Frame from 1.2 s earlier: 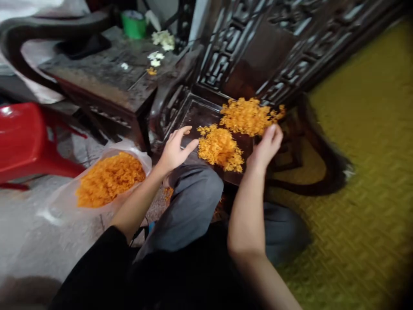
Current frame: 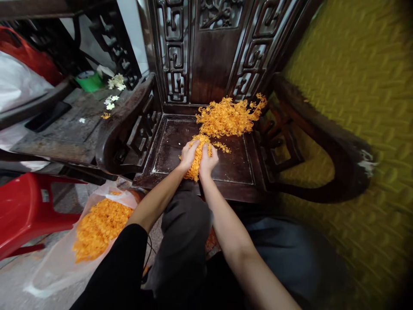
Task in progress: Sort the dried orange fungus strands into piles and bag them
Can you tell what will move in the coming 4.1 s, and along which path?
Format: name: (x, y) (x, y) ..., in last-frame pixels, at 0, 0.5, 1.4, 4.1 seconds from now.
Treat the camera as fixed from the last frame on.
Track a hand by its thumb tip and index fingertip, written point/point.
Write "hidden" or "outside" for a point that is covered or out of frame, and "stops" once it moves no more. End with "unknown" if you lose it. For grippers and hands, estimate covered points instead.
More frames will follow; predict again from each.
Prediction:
heap of small orange pieces: (198, 155) (197, 132) (199, 133) (93, 223)
left hand: (198, 141)/(199, 140) (193, 115)/(195, 114) (194, 118)/(197, 117) (120, 208)/(114, 198)
right hand: (208, 146)/(206, 143) (204, 120)/(204, 117) (206, 123)/(206, 120) (111, 231)/(97, 219)

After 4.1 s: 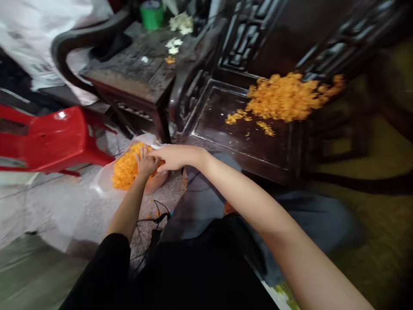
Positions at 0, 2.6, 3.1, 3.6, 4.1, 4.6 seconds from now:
heap of small orange pieces: (137, 160) (139, 165) (142, 168) hidden hidden hidden
tangled pile of orange branched strands: (287, 97) (287, 97) (287, 97) (264, 108) (217, 97) (214, 102)
left hand: (157, 157)/(151, 147) (132, 162)/(132, 160) (163, 168)/(161, 161) (164, 149)/(161, 147) (257, 120)/(253, 105) (244, 118)/(240, 102)

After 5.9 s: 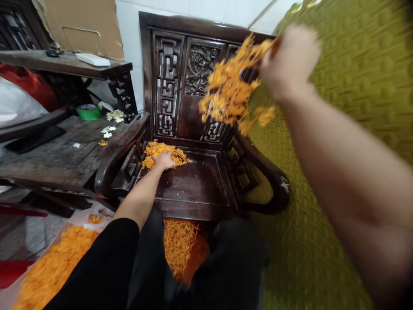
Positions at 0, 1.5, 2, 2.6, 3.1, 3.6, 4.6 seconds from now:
tangled pile of orange branched strands: (164, 155) (166, 151) (161, 153) (170, 157) (175, 178) (172, 157) (177, 155)
branched orange sprig: (234, 84) hidden hidden (218, 142) (203, 162) (250, 142) (206, 187)
left hand: (172, 163)/(173, 152) (146, 156)/(147, 157) (154, 165)/(149, 162) (164, 157)/(164, 149) (185, 175)/(178, 151) (170, 144)/(169, 138) (200, 172)/(202, 164)

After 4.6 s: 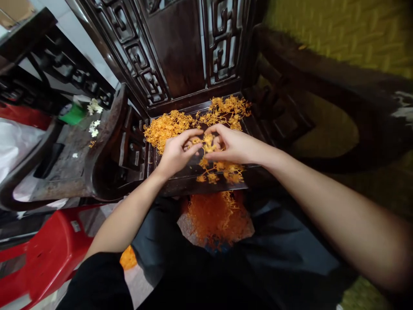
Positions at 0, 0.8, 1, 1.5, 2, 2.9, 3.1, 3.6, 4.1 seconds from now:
branched orange sprig: (216, 161) (205, 165) (209, 168) (227, 169) (224, 171) (238, 164) (236, 162) (224, 168) (224, 168)
left hand: (202, 144)/(202, 131) (203, 149)/(190, 143) (211, 153)/(195, 146) (217, 168)/(215, 148) (215, 160)/(213, 153) (200, 171)/(199, 169) (201, 178)/(202, 150) (205, 157)/(203, 153) (206, 153)/(201, 152)
right hand: (207, 155)/(206, 137) (200, 151)/(203, 143) (201, 161)/(203, 146) (207, 155)/(210, 151) (210, 160)/(216, 149) (217, 146)/(224, 144) (217, 144)/(222, 141) (207, 157)/(214, 146) (206, 150)/(215, 153)

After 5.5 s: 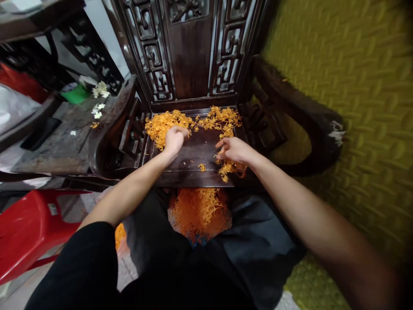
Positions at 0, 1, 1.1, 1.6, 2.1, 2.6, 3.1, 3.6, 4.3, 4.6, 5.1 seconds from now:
branched orange sprig: (230, 164) (230, 155) (226, 155) (221, 159) (220, 158) (216, 160) (210, 159) (202, 160) (211, 166) (207, 157) (234, 164)
right hand: (214, 157)/(214, 146) (222, 143)/(223, 143) (218, 143)/(218, 142) (219, 145)/(221, 141) (221, 139)/(224, 135) (220, 134)/(220, 127) (209, 136)/(212, 133) (209, 143)/(212, 136) (216, 142)/(221, 138) (220, 137)/(227, 133) (233, 135)/(236, 130)

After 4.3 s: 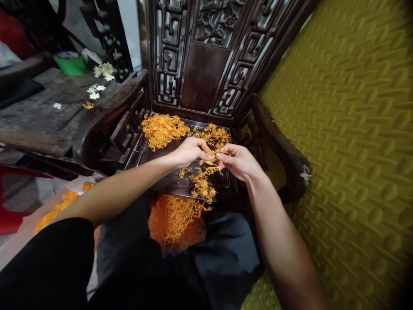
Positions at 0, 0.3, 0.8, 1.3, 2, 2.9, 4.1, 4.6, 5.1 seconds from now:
branched orange sprig: (204, 178) (202, 168) (226, 181) (211, 179) (213, 179) (211, 167) (230, 164) (242, 142) (247, 136)
left hand: (213, 158)/(207, 154) (212, 153)/(207, 148) (198, 162)/(199, 158) (196, 170)/(200, 165) (190, 166)/(194, 162) (200, 154)/(199, 152) (191, 174)/(198, 169) unknown
right hand: (216, 157)/(219, 154) (220, 154)/(226, 152) (232, 155)/(234, 151) (215, 161)/(221, 158) (223, 154)/(229, 150) (225, 154)/(230, 150) (236, 147)/(235, 148) (255, 129)/(249, 134) (258, 124)/(250, 133)

